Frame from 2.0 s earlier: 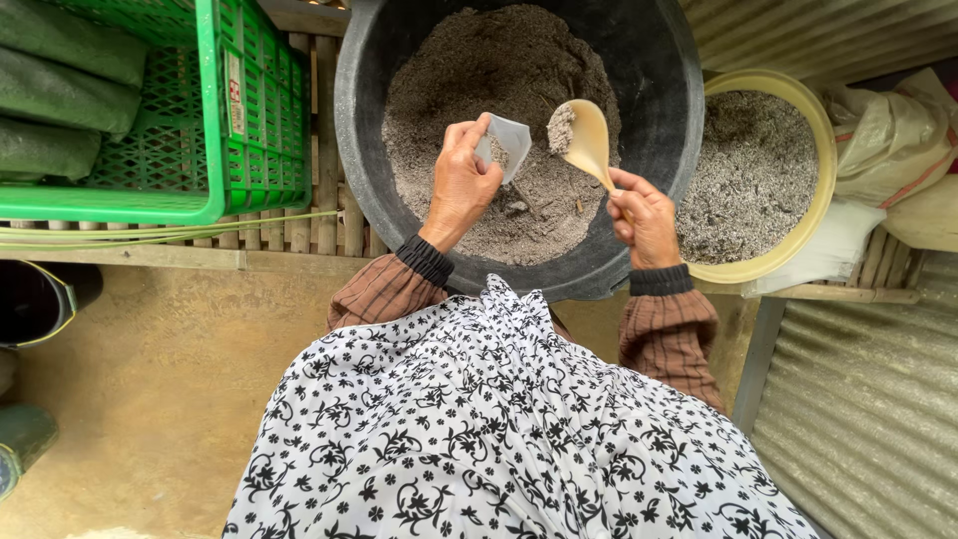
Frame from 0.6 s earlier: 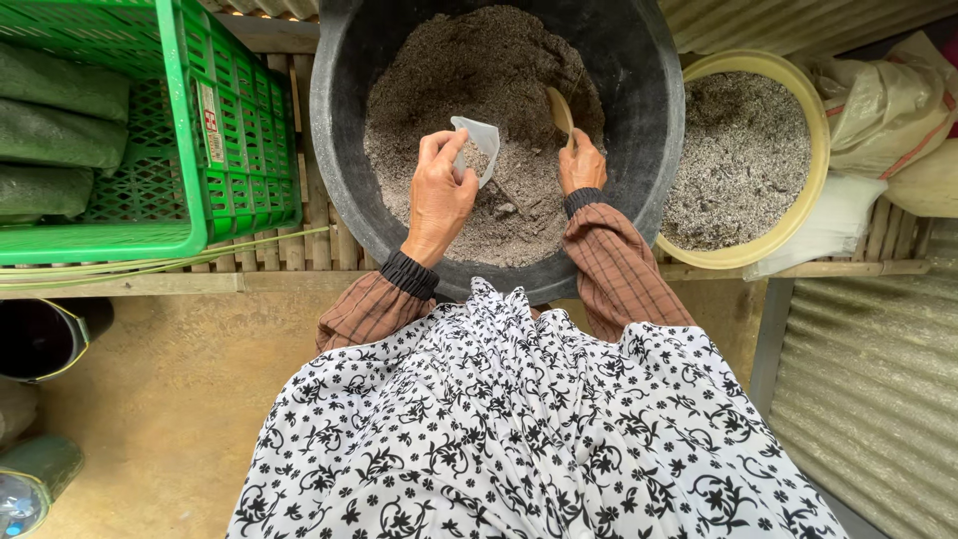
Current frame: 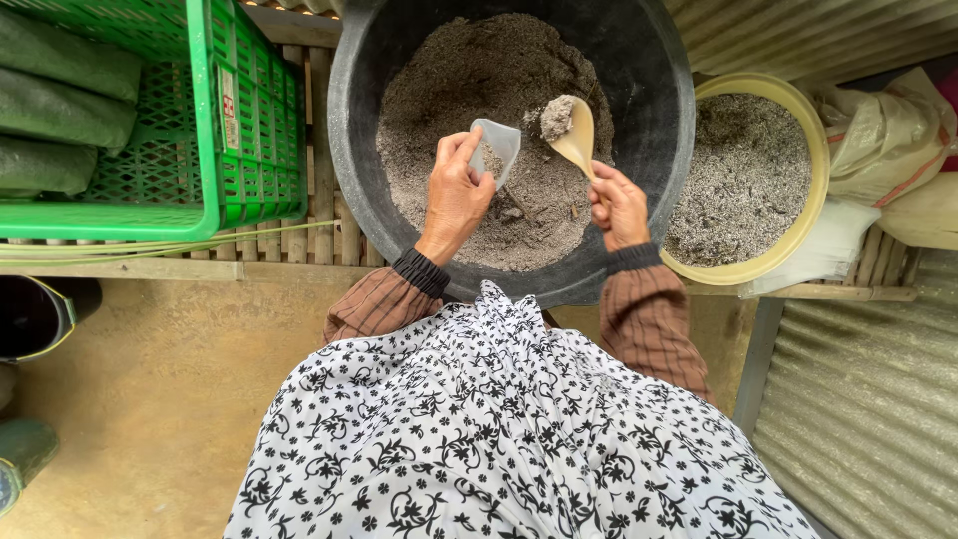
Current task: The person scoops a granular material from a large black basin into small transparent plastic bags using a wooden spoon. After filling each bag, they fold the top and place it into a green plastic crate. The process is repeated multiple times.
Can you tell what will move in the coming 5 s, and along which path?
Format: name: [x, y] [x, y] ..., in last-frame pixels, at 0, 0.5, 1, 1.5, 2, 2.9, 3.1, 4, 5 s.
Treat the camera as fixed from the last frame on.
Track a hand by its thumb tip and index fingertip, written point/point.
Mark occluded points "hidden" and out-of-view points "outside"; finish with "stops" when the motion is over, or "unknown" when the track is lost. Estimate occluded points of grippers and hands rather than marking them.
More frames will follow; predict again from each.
small transparent plastic bag: [494, 151] [501, 156] [491, 149] [487, 155] [490, 150] [487, 149] [482, 150] [487, 152] [470, 158]
tan wooden spoon: [573, 132] [535, 148] [570, 125] [540, 162] [574, 140] [572, 115] [562, 132] [562, 135] [468, 80]
left hand: [486, 174]/[478, 129] [495, 173]/[484, 123] [484, 173]/[491, 149] [486, 177]/[480, 138] [489, 177]/[472, 127] [477, 178]/[473, 124] [471, 173]/[479, 136] [486, 176]/[473, 131] [468, 177]/[445, 107]
right hand: [597, 181]/[592, 163] [567, 205]/[573, 169] [587, 175]/[591, 152] [554, 193]/[550, 183] [604, 195]/[596, 175] [583, 178]/[591, 150] [573, 170]/[581, 151] [598, 188]/[586, 168] [484, 139]/[504, 100]

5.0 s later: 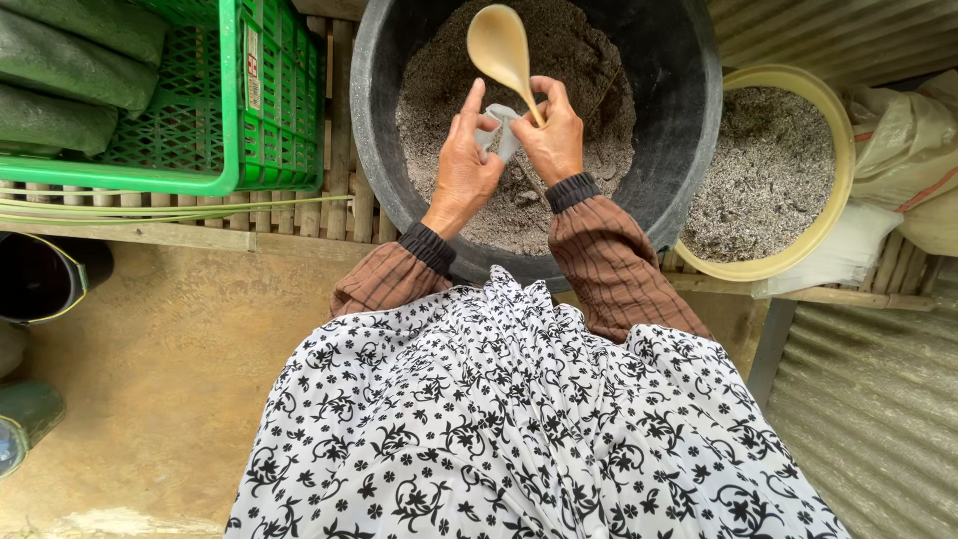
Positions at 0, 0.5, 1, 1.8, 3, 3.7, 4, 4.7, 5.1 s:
small transparent plastic bag: [498, 133] [484, 144] [479, 145] [498, 150] [492, 141] [489, 133] [492, 134] [489, 136] [513, 143]
tan wooden spoon: [501, 52] [483, 74] [562, 159] [572, 142] [603, 183] [539, 61] [560, 138] [569, 148] [603, 135]
left hand: [495, 152]/[477, 79] [452, 145]/[458, 122] [464, 155]/[469, 137] [477, 161]/[486, 118] [475, 159]/[476, 116] [471, 147]/[469, 105] [474, 152]/[478, 113] [472, 154]/[472, 107] [499, 162]/[497, 112]
right hand: [514, 114]/[536, 75] [511, 137]/[518, 107] [565, 186]/[570, 178] [593, 196]/[588, 178] [593, 204]/[597, 201] [565, 98]/[555, 79] [591, 161]/[577, 151] [584, 181]/[583, 171] [630, 187]/[623, 170]

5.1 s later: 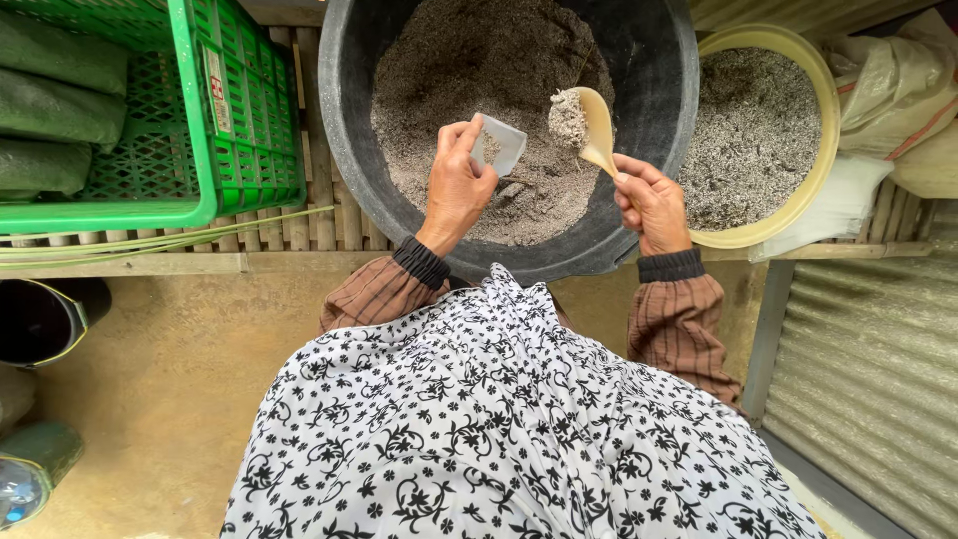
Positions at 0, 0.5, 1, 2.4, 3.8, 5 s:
small transparent plastic bag: [497, 145] [496, 139] [484, 136] [502, 136] [482, 134] [471, 144]
tan wooden spoon: [588, 127] [528, 133] [569, 120] [552, 127] [559, 123] [552, 69]
left hand: [485, 166]/[477, 116] [489, 161]/[476, 108] [475, 158]/[464, 109] [495, 159]/[480, 109] [470, 160]/[467, 119] [453, 162]/[455, 144]
right hand: [621, 177]/[612, 160] [555, 192]/[562, 155] [591, 172]/[596, 144] [584, 184]/[579, 159] [584, 169]/[579, 153] [566, 108]/[569, 81]

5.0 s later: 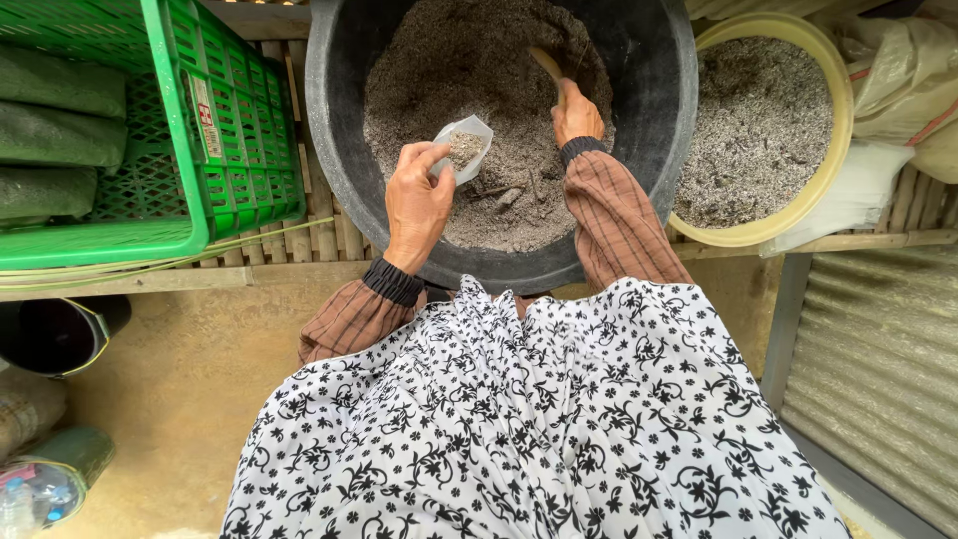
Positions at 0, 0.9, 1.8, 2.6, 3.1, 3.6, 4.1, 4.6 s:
small transparent plastic bag: [464, 148] [463, 146] [482, 146] [470, 142] [482, 141] [479, 143] [468, 161] [467, 163]
tan wooden spoon: [546, 64] [534, 146] [497, 143] [520, 142] [562, 123] [510, 133] [452, 78] [456, 78]
left hand: [447, 168]/[449, 149] [451, 167]/[447, 138] [476, 163]/[458, 120] [456, 168]/[457, 135] [474, 167]/[461, 120] [471, 166]/[458, 118] [439, 161]/[434, 114] [437, 166]/[431, 131]
right hand: [563, 104]/[564, 75] [561, 179]/[555, 168] [529, 204]/[537, 164] [534, 171]/[530, 159] [598, 177]/[588, 155] [541, 189]/[549, 154] [496, 139]/[495, 123] [491, 136]/[491, 114]

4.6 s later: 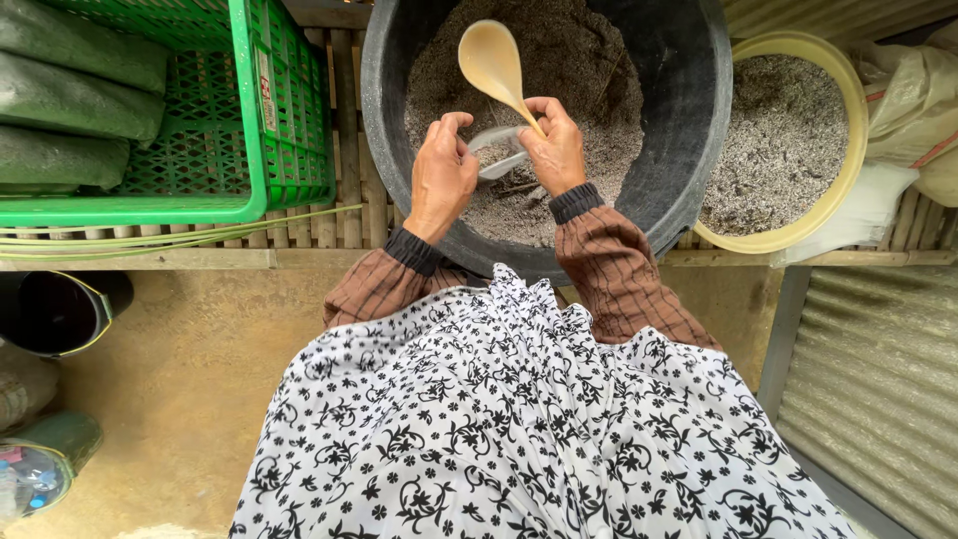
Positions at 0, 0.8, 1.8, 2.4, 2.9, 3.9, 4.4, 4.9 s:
small transparent plastic bag: [497, 151] [498, 148] [511, 149] [518, 142] [489, 145] [509, 150] [507, 142] [493, 145]
tan wooden spoon: [494, 66] [577, 114] [582, 133] [573, 123] [546, 134] [568, 126] [582, 130] [541, 165]
left hand: [469, 151]/[467, 115] [469, 153]/[485, 126] [492, 160]/[500, 117] [498, 157]/[508, 131] [472, 162]/[478, 121] [494, 164]/[491, 117] [491, 163]/[502, 141] [480, 163]/[481, 127]
right hand: [523, 127]/[524, 105] [599, 147]/[595, 145] [621, 186]/[608, 174] [594, 191]/[605, 167] [563, 167]/[565, 155] [608, 178]/[600, 155] [610, 176]/[612, 157] [554, 187]/[549, 178]

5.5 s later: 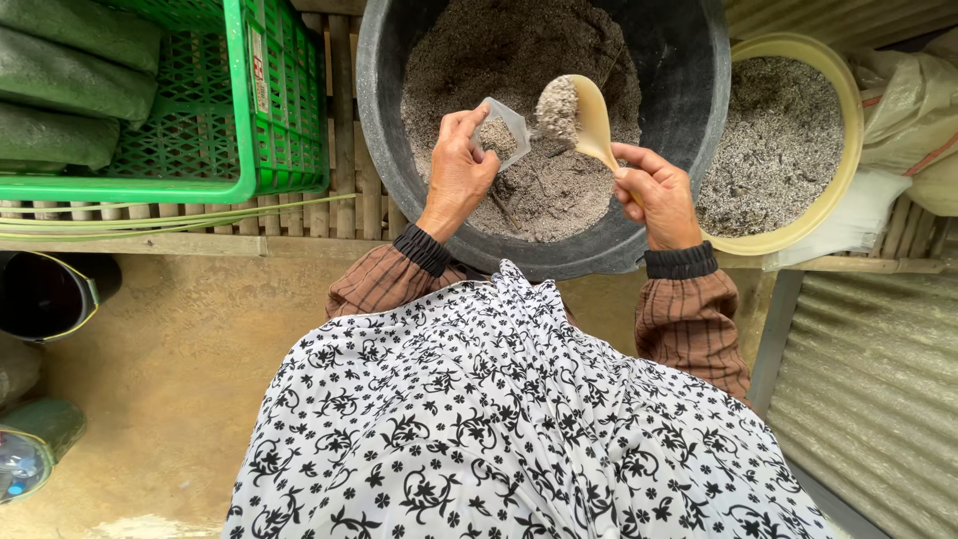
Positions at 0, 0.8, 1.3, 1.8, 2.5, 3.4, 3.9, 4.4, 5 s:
small transparent plastic bag: [501, 133] [505, 142] [485, 137] [493, 133] [506, 132] [490, 139] [488, 140] [486, 133] [475, 128]
tan wooden spoon: [582, 118] [560, 122] [523, 143] [584, 115] [552, 68] [488, 68] [491, 58] [497, 57] [533, 151]
left hand: [489, 154]/[487, 103] [489, 158]/[504, 135] [468, 149]/[475, 125] [480, 148]/[476, 106] [491, 148]/[485, 98] [460, 137]/[455, 108] [453, 138]/[453, 125] [454, 141]/[465, 131] [448, 136]/[459, 116]
right hand: [622, 172]/[612, 150] [581, 156]/[584, 143] [536, 172]/[532, 160] [615, 164]/[607, 146] [560, 147]/[584, 114] [517, 129]/[525, 134] [517, 118]/[524, 129] [538, 108]/[533, 126] [546, 177]/[543, 166]

